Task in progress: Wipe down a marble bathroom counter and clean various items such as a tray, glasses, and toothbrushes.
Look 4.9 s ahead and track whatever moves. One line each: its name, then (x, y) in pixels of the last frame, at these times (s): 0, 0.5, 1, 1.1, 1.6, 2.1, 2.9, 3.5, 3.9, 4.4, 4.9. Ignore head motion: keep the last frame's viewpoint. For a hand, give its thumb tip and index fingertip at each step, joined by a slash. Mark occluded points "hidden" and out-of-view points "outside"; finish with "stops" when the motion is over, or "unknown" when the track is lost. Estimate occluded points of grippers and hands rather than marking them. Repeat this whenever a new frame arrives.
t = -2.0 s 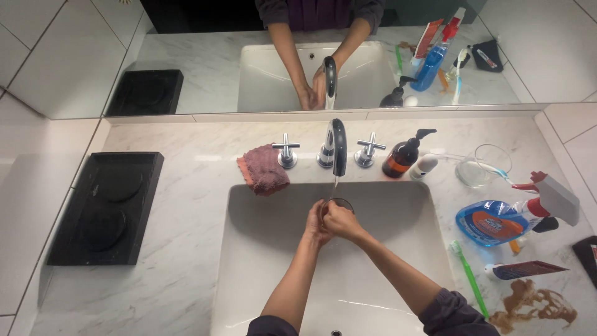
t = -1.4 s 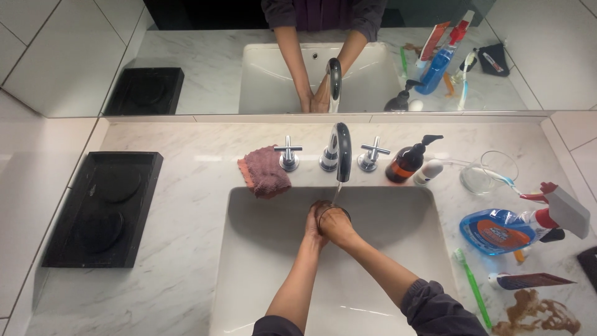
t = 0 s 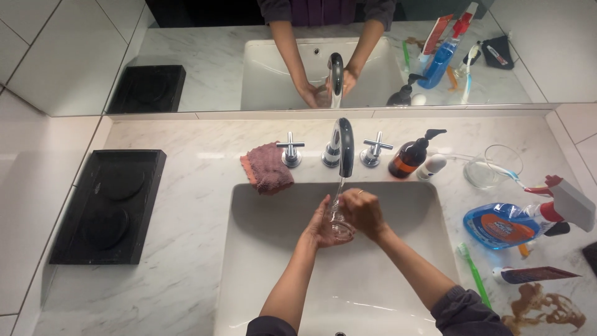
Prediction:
clear drinking glass: (341, 220) (340, 214) (338, 218) (336, 220) (327, 215) (336, 219) (333, 228) (341, 213) (336, 215) (329, 213) (332, 219)
left hand: (328, 196)/(348, 209) (326, 191)/(347, 203) (323, 193)/(347, 205) (318, 194)/(345, 206) (319, 211)/(333, 213) (320, 201)/(330, 205) (324, 209)/(341, 217) (319, 200)/(345, 203) (326, 193)/(342, 207) (326, 193)/(342, 204) (324, 197)/(336, 205)
right hand: (341, 196)/(347, 200) (371, 149)/(380, 147) (369, 156)/(378, 145) (354, 175)/(365, 156) (317, 220)/(326, 221) (324, 219)/(325, 224) (320, 209)/(323, 212) (327, 207)/(354, 191) (329, 198)/(348, 189) (323, 223)/(333, 224) (327, 225)/(338, 225)

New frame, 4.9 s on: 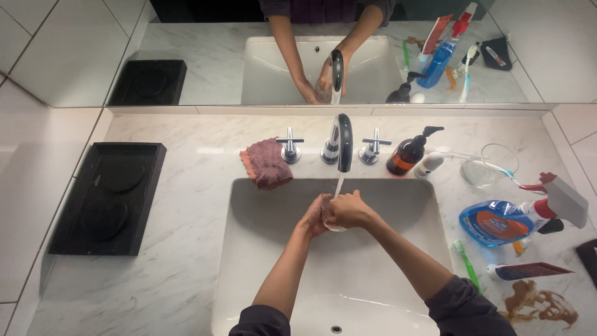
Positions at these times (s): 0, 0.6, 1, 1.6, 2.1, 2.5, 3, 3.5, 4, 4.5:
clear drinking glass: (334, 215) (337, 209) (339, 214) (340, 210) (330, 222) (323, 220) (319, 221) (323, 220) (339, 215) (330, 222)
left hand: (326, 193)/(339, 201) (326, 188)/(348, 200) (321, 199)/(339, 199) (331, 196)/(341, 195) (325, 201)/(337, 216) (312, 197)/(329, 212) (307, 197)/(326, 213) (308, 198)/(325, 211) (297, 203)/(318, 219) (287, 206)/(300, 212)
right hand: (329, 220)/(340, 220) (326, 200)/(347, 186) (340, 192)/(352, 203) (331, 206)/(348, 203) (348, 191)/(353, 193) (377, 148)/(371, 136) (368, 150)/(379, 144) (322, 225)/(334, 195) (323, 227)/(346, 197) (321, 240)/(330, 210)

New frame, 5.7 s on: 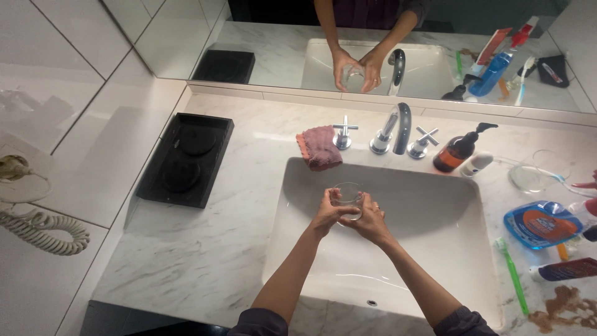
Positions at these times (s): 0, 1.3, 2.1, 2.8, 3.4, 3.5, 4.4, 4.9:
clear drinking glass: (347, 201) (190, 128) (188, 128) stops
green toothbrush: (513, 274) (513, 274) (513, 274) (513, 274) (513, 274) (513, 274) (436, 230) (365, 198)
chrome cross tap handle: (426, 137) (426, 137) (426, 137) (426, 137) (426, 137) (426, 137) (426, 137) (408, 133)
left hand: (356, 210)/(340, 191) (214, 139)/(185, 124) (210, 141)/(182, 124) (293, 160)/(292, 160) (395, 196)/(397, 196) (408, 200)/(408, 200) (416, 193)/(417, 201) (375, 174)/(383, 181)
right hand: (338, 222)/(360, 192) (204, 149)/(211, 119) (202, 147)/(210, 119) (309, 158)/(310, 157) (443, 201)/(447, 201) (460, 217)/(468, 213) (430, 198)/(438, 195) (395, 138)/(412, 139)

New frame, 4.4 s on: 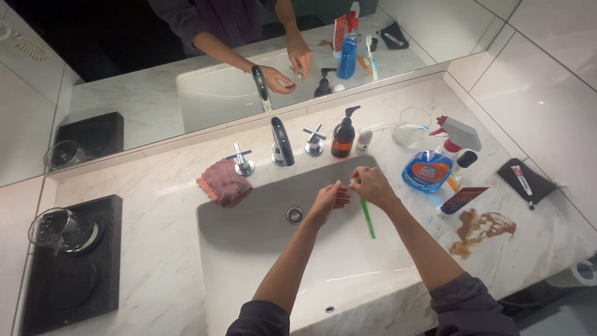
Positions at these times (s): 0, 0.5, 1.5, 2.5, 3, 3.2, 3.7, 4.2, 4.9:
green toothbrush: (366, 213) (295, 211) (285, 213) (299, 182) (292, 202) (290, 220) (282, 214) (274, 219) (259, 220)
left hand: (339, 183)/(344, 189) (296, 182)/(306, 184) (281, 170)/(291, 186) (294, 175)/(301, 195) (293, 191)/(300, 199) (289, 215)/(299, 211) (276, 212)/(284, 213) (280, 223)/(286, 222) (233, 212)/(266, 209)
right hand: (352, 184)/(357, 178) (300, 141)/(316, 136) (296, 162)/(297, 152) (298, 167)/(300, 167) (292, 189)/(294, 188) (283, 204)/(287, 203) (272, 210)/(275, 208) (265, 217)/(271, 208) (265, 222)/(264, 218)

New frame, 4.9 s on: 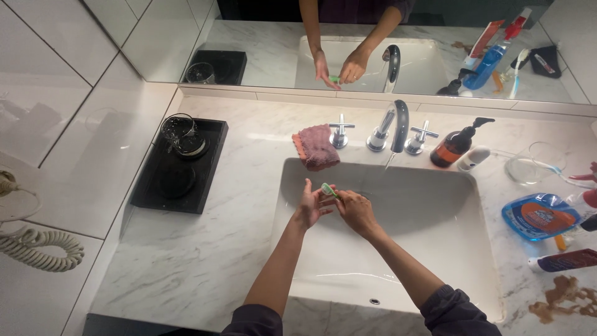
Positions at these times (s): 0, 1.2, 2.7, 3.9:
green toothbrush: (334, 194) (224, 136) (168, 120) (187, 120)
left hand: (308, 179)/(337, 189) (236, 156)/(237, 153) (200, 141)/(202, 136) (411, 191)/(416, 188)
right hand: (336, 198)/(336, 195) (225, 132)/(227, 130) (202, 123)/(202, 120) (481, 162)/(529, 167)

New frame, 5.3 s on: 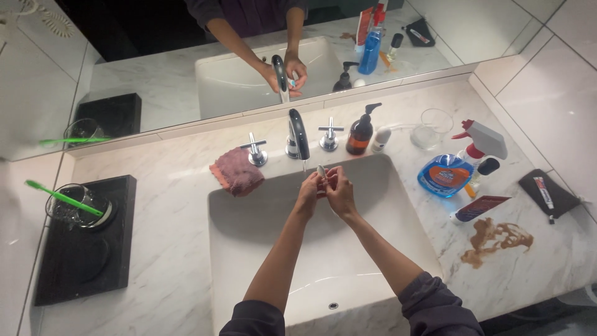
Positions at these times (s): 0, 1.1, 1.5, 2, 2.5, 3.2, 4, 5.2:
white and blue toothbrush: (323, 177) (301, 212) (294, 214) (302, 205) (310, 187) (315, 178) (305, 202) (302, 217)
left hand: (320, 172)/(328, 173) (306, 171)/(314, 185) (289, 165)/(307, 189) (293, 171)/(312, 187) (301, 174)/(311, 195) (312, 168)/(320, 177) (297, 181)/(310, 191) (257, 194)/(266, 197)
right hand: (324, 178)/(326, 174) (313, 189)/(319, 184) (306, 178)/(303, 182) (304, 173)/(299, 176) (311, 164)/(308, 174) (322, 153)/(318, 158) (300, 185)/(307, 172) (312, 224)/(313, 220)

